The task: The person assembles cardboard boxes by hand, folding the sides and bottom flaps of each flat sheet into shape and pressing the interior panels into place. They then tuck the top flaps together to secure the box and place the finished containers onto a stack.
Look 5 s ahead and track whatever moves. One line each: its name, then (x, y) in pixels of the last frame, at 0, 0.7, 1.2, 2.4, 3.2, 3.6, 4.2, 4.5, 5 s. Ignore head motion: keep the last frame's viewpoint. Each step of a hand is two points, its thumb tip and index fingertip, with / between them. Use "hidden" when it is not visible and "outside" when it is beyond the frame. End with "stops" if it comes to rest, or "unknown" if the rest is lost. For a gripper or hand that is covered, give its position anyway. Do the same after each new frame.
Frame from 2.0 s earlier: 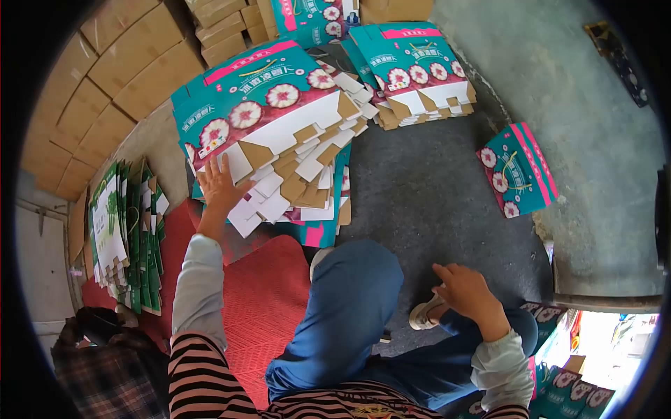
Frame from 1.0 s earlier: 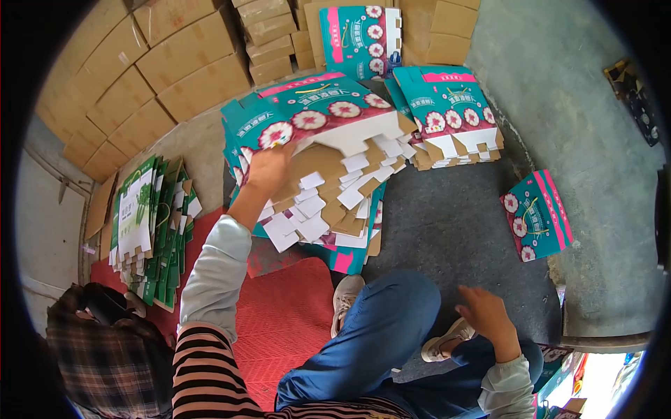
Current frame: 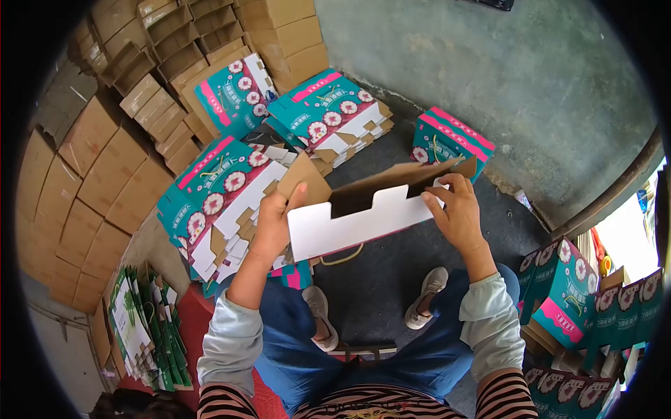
teal printed cardboard box: (377, 207) (368, 234) (368, 233) (384, 232) (383, 250) (387, 258) (394, 246) (385, 247) (385, 253)
left hand: (304, 190)/(306, 194) (317, 195)/(322, 197) (286, 113)/(296, 117) (342, 254)/(341, 213) (376, 271)/(371, 234) (377, 275)/(373, 240) (386, 288)/(373, 264) (414, 325)/(394, 292) (411, 315)/(407, 289)
right hand: (422, 201)/(432, 186) (420, 249)/(413, 240) (425, 233)/(431, 234) (415, 207)/(423, 220) (381, 291)/(387, 278) (399, 340)/(395, 330) (394, 298)/(400, 276) (398, 287)/(399, 279) (425, 217)/(431, 211)

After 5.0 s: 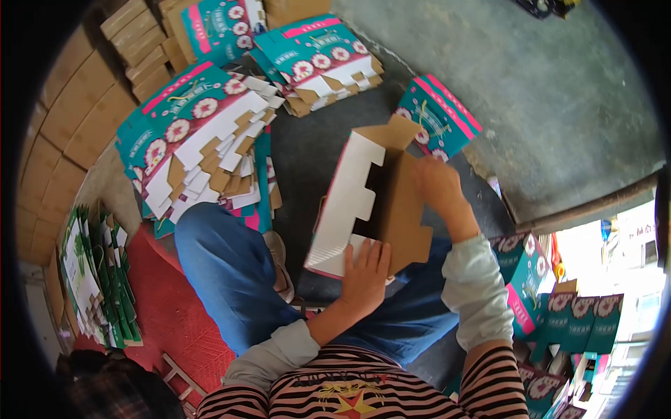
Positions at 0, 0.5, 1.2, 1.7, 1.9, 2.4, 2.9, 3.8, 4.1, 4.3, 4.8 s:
teal printed cardboard box: (369, 204) (367, 224) (355, 221) (360, 207) (367, 197) (373, 198) (371, 198) (376, 128) (370, 162) (363, 192) (364, 205)
left hand: (386, 275)/(386, 247) (354, 290)/(364, 264) (352, 283)/(338, 244) (339, 261)/(333, 221) (345, 242)/(340, 205) (357, 238)/(354, 208) (362, 235)/(355, 205) (290, 175)/(293, 155) (267, 177)/(283, 183) (271, 193)/(288, 201) (331, 216)/(318, 211)
right hand: (414, 175)/(421, 170) (408, 175)/(405, 191) (392, 193)/(407, 162) (412, 194)/(432, 166) (414, 203)/(430, 172) (398, 231)/(393, 202) (403, 216)/(408, 197) (476, 147)/(451, 153) (449, 160)/(434, 163) (425, 176)/(414, 176) (399, 202)/(403, 195)

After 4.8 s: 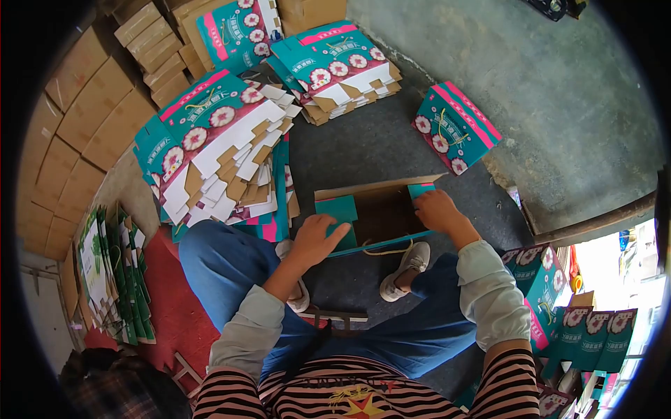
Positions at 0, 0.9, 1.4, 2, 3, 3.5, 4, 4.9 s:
left hand: (345, 229)/(333, 223) (328, 224)/(321, 220) (329, 224)/(325, 216) (343, 233)/(348, 208) (341, 233)/(348, 207) (340, 232)/(346, 208) (342, 230)/(334, 198) (339, 220)/(330, 193)
right hand: (416, 215)/(420, 208) (430, 178)/(435, 180) (420, 216)/(421, 182) (415, 212)/(408, 179) (424, 214)/(433, 214) (388, 196)/(400, 190) (243, 405)/(230, 393) (421, 207)/(418, 180)

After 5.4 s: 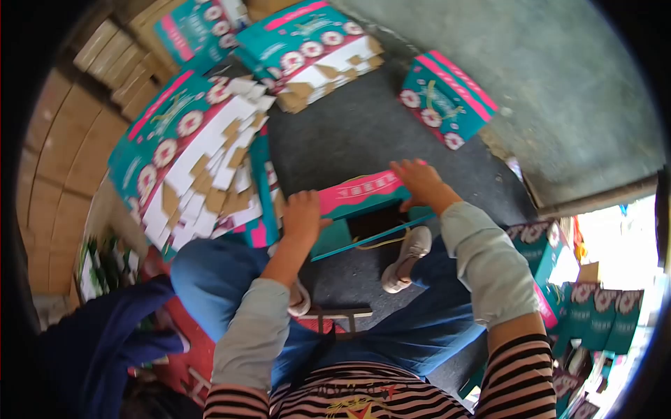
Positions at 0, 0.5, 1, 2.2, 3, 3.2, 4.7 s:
teal printed cardboard box: (369, 213) (373, 215) (378, 209) (374, 204) (372, 204) (371, 205) (568, 263)
left hand: (327, 221)/(314, 197) (327, 223)/(313, 195) (332, 209)/(325, 175) (335, 202)/(323, 197) (337, 204)/(319, 193) (336, 204)/(319, 194) (551, 271)/(559, 236)
right hand: (406, 211)/(395, 166) (425, 205)/(408, 159) (428, 206)/(419, 159) (432, 197)/(442, 185) (413, 216)/(414, 209) (413, 218)/(411, 209) (579, 314)/(587, 312)

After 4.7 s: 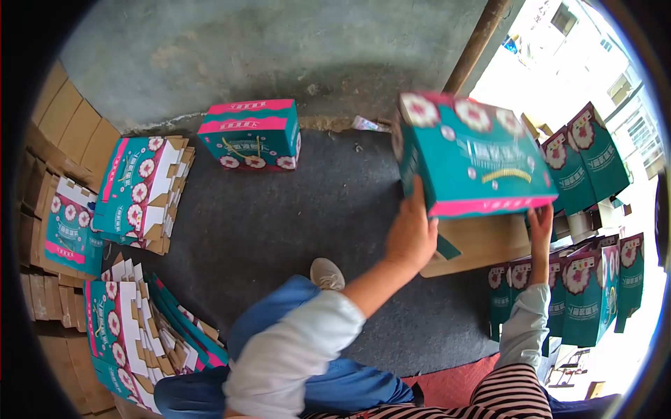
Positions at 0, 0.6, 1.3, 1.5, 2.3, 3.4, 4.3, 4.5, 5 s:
teal printed cardboard box: (472, 173) (494, 181) (497, 171) stops
teal printed cardboard box: (117, 346) (117, 346) (117, 346) (117, 346) (117, 346) (113, 339) (135, 338) (176, 318) (256, 364)
left hand: (436, 222)/(413, 180) (470, 224)/(456, 192) (472, 357)/(498, 306) (268, 379)/(219, 343) (144, 379)/(130, 373) (136, 356)/(128, 350) (84, 337)/(82, 320) (130, 318)/(132, 309) (256, 360)/(236, 326)
right hand: (531, 208)/(541, 194) (502, 199)/(518, 176) (480, 191)/(492, 166) (452, 208)/(462, 177) (252, 366)/(230, 351) (333, 332)/(331, 318) (353, 348)/(351, 340) (346, 347)/(341, 337) (234, 329)/(248, 298)

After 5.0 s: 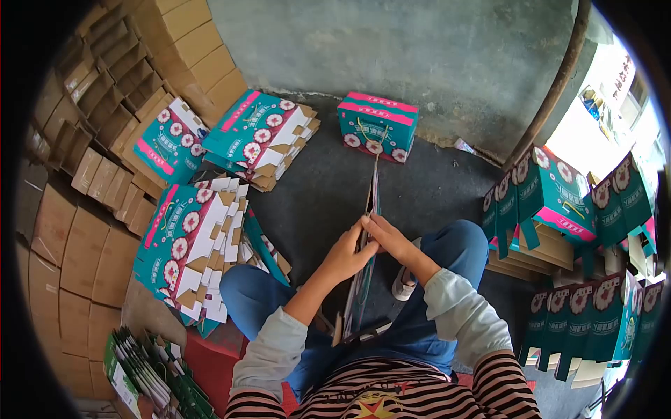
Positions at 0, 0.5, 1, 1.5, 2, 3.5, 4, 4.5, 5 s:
teal printed cardboard box: (364, 257) (351, 256) (363, 230) (354, 217) (353, 212) (358, 207) (359, 221) stops
left hand: (376, 241)/(366, 218) (348, 227)/(332, 219) (319, 244)/(318, 205) (335, 240)/(338, 201) (337, 235)/(337, 198) (346, 241)/(352, 211) (342, 239)/(341, 220) (389, 293)/(374, 269) (363, 286)/(363, 265)
right hand: (365, 218)/(369, 215) (369, 238)/(364, 236) (407, 194)/(407, 194) (381, 174)/(381, 173) (367, 168)/(364, 162) (358, 263)/(363, 254) (358, 262)/(361, 248) (365, 265)/(366, 248) (390, 161)/(399, 157)

